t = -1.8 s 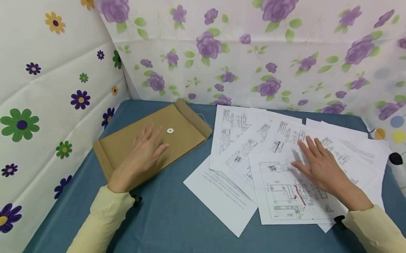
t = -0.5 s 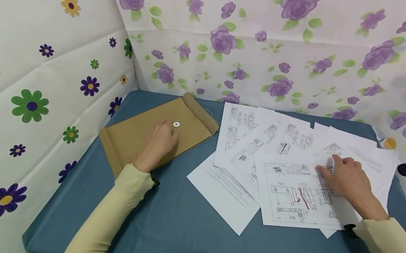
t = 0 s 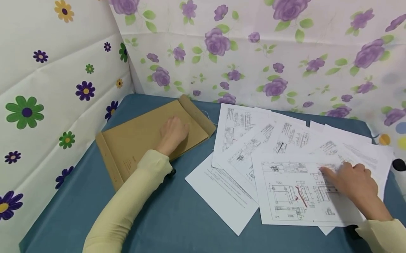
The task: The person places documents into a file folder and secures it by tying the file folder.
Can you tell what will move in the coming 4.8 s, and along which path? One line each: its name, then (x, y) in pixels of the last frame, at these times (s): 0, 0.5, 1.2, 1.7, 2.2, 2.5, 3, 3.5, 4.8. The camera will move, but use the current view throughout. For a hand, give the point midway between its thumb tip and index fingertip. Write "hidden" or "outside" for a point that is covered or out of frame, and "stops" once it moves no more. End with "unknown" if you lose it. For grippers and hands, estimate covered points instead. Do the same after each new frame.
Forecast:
brown paper file folder: (154, 140) (154, 140) (153, 142) (156, 144) (156, 145) (155, 145) (157, 147) (161, 144) (145, 155)
drawing sheet with thick red marks: (303, 189) (303, 189) (303, 189) (302, 189) (305, 188) (310, 187) (316, 187) (316, 187) (309, 185)
left hand: (182, 128) (190, 119) (190, 122) (195, 128) (193, 128) (195, 131) (195, 134) (197, 143) (183, 161)
right hand: (329, 168) (326, 171) (327, 171) (328, 170) (337, 173) (342, 172) (349, 173) (349, 173) (339, 168)

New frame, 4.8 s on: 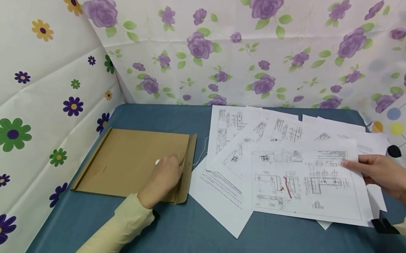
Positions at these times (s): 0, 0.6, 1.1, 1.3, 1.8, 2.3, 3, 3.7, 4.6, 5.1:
drawing sheet with thick red marks: (304, 181) (286, 157) (258, 150) (249, 150) (235, 164) (230, 167) (209, 174) (201, 173) (198, 166) (192, 164)
left hand: (176, 166) (173, 162) (172, 159) (172, 159) (173, 160) stops
right hand: (333, 161) (324, 145) (298, 139) (287, 138) (270, 146) (261, 150) (245, 165) (227, 170) (213, 165) (202, 159)

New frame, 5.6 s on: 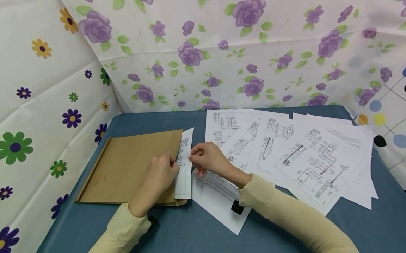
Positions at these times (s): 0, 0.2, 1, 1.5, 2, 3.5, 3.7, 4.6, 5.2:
drawing sheet with thick red marks: (184, 164) (183, 165) (184, 167) (181, 170) (179, 172) (178, 167) stops
right hand: (188, 157) (187, 159) (188, 166) (182, 165) (180, 165) (238, 161) (264, 151) (334, 132) (335, 131)

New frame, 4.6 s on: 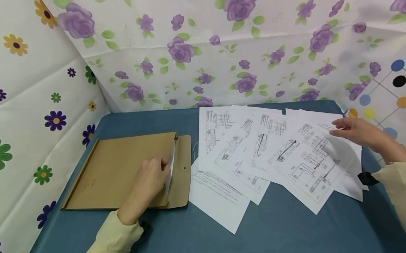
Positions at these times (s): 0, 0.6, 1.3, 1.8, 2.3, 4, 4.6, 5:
drawing sheet with black and thin red lines: (311, 160) (311, 160) (309, 160) (309, 159) (307, 160) (333, 151) (337, 146) (326, 141)
right hand: (326, 127) (326, 126) (315, 138) (315, 139) (317, 142) (365, 124) (372, 120) (361, 119)

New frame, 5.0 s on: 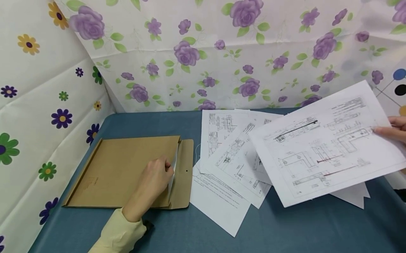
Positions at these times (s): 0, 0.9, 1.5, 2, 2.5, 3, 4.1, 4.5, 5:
drawing sheet with black and thin red lines: (329, 145) (273, 155) (254, 162) (236, 167) (224, 169) (226, 165) (197, 176) (194, 176) (192, 175)
right hand: (363, 125) (303, 142) (283, 150) (265, 157) (254, 159) (255, 156) (230, 175) (223, 177) (213, 176)

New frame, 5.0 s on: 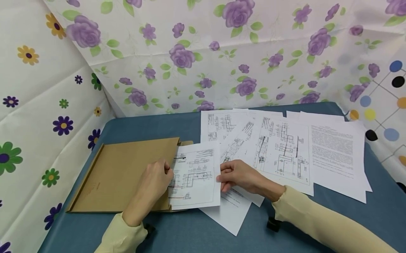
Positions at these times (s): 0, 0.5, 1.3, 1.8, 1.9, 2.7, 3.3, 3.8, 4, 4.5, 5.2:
drawing sheet with black and thin red lines: (192, 176) (190, 175) (185, 175) (183, 175) (183, 175) (181, 175) (178, 177) stops
right hand: (213, 175) (205, 174) (193, 174) (189, 177) (188, 177) (184, 178) (179, 178) (178, 178) (180, 178) (196, 172) (220, 153)

